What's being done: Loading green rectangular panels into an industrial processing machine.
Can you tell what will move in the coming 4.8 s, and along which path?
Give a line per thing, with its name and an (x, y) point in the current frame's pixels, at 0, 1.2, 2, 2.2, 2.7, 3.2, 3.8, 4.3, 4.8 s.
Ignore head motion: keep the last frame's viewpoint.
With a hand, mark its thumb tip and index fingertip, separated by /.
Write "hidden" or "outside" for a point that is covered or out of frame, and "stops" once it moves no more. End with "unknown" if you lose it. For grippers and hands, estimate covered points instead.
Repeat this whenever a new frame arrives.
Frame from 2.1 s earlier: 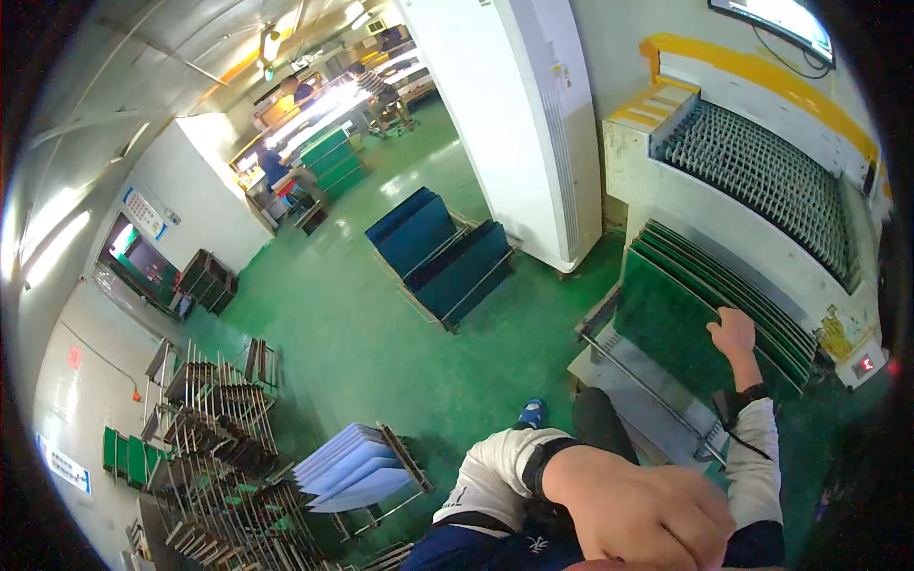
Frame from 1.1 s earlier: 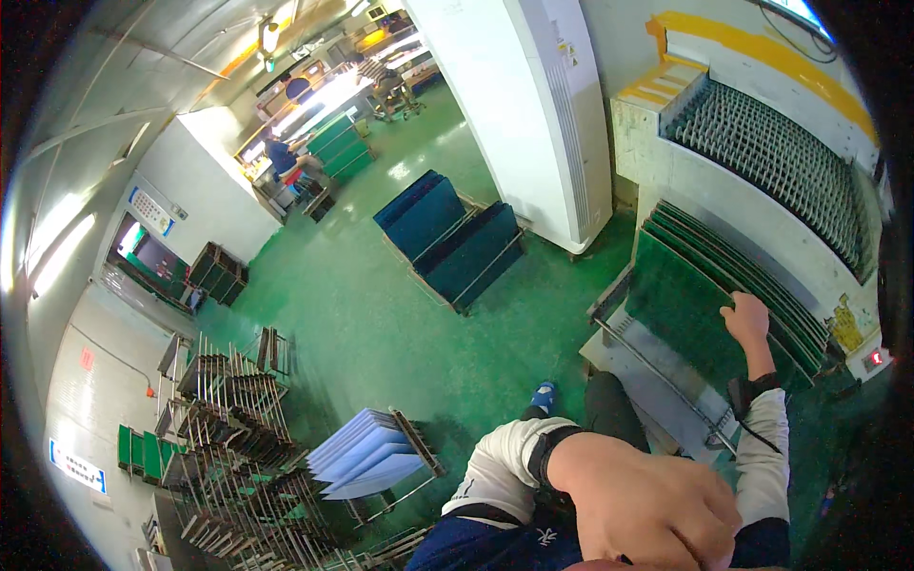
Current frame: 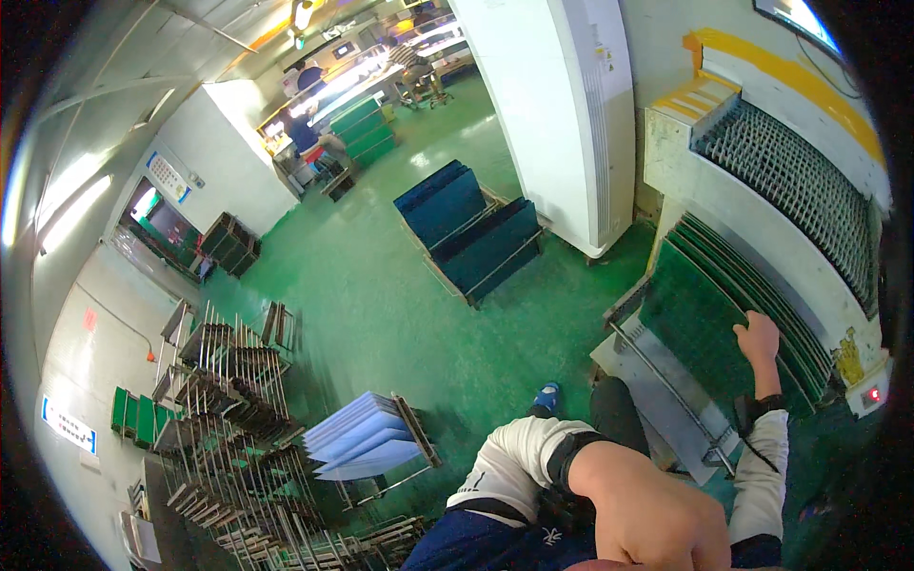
green rectangular panel: (704, 321) (712, 328) (818, 151) (812, 169) (822, 202) (807, 162) stops
left hand: outside (558, 421)/(558, 426) (555, 418)/(556, 424) (545, 420)/(547, 427) (546, 419)/(546, 423) (556, 417)/(554, 419) (561, 416)/(559, 417) (568, 415)/(565, 415) (546, 422)/(539, 429)
right hand: (738, 329)/(750, 323) (758, 317)/(768, 300) (880, 246)/(870, 233) (846, 248)/(844, 244) (812, 243)/(816, 239) (814, 212)/(804, 214) (801, 214)/(811, 213) (802, 202)/(813, 199) (787, 243)/(794, 235)

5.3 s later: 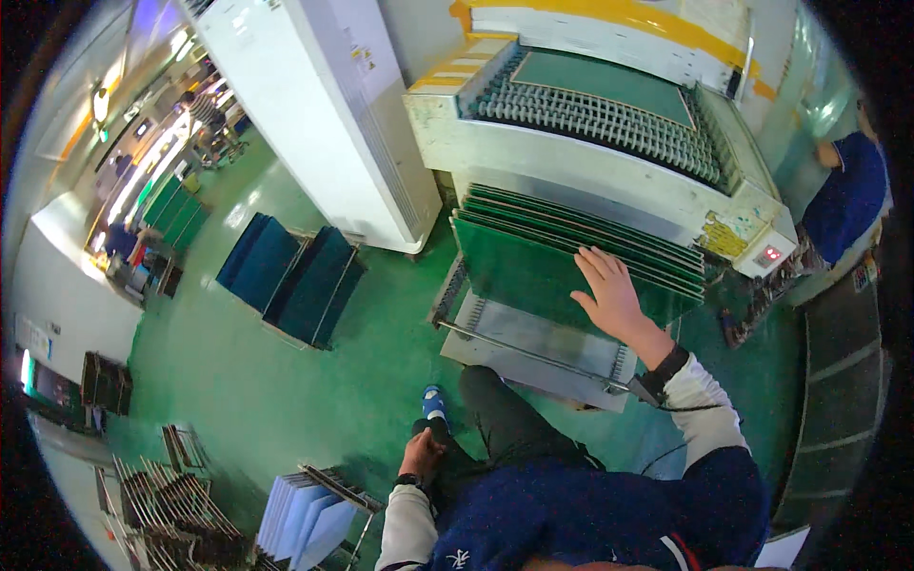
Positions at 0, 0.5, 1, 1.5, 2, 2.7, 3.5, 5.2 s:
green rectangular panel: (557, 281) (560, 279) (542, 279) (541, 281) (539, 282) (535, 278) (585, 233) (595, 110)
right hand: (574, 295)/(577, 259) (575, 277)/(582, 266) (576, 273)/(582, 256) (576, 269)/(583, 248) (576, 271)/(583, 250) (574, 266)/(580, 243) (623, 201)/(630, 178) (603, 145)/(587, 153)

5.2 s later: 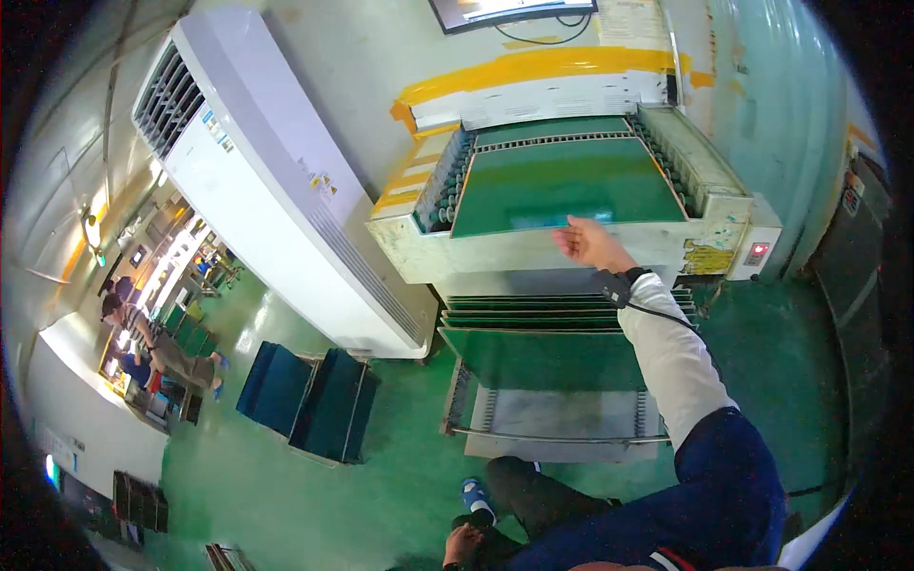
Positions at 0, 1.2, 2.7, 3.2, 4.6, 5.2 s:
right hand: (572, 218)/(560, 229) (559, 355)/(556, 342) (574, 332)/(576, 307) stops

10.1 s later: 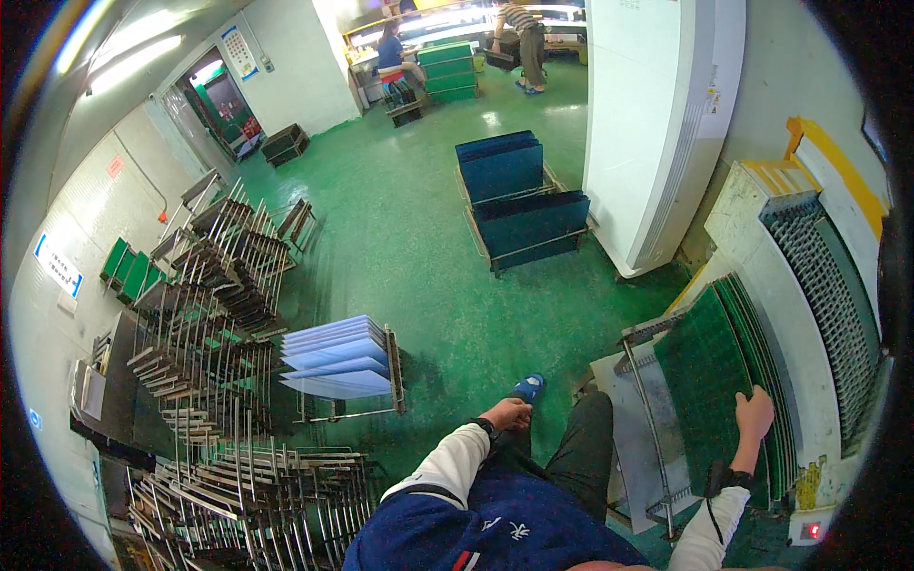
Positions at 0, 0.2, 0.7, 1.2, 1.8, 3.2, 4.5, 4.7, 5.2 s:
right hand: (742, 396)/(759, 387) (742, 396)/(758, 388) (742, 397)/(757, 389) (742, 397)/(757, 390) (742, 397)/(759, 388) (741, 397)/(759, 387) (743, 397)/(759, 388) (745, 392)/(763, 383) (761, 390)/(772, 379)

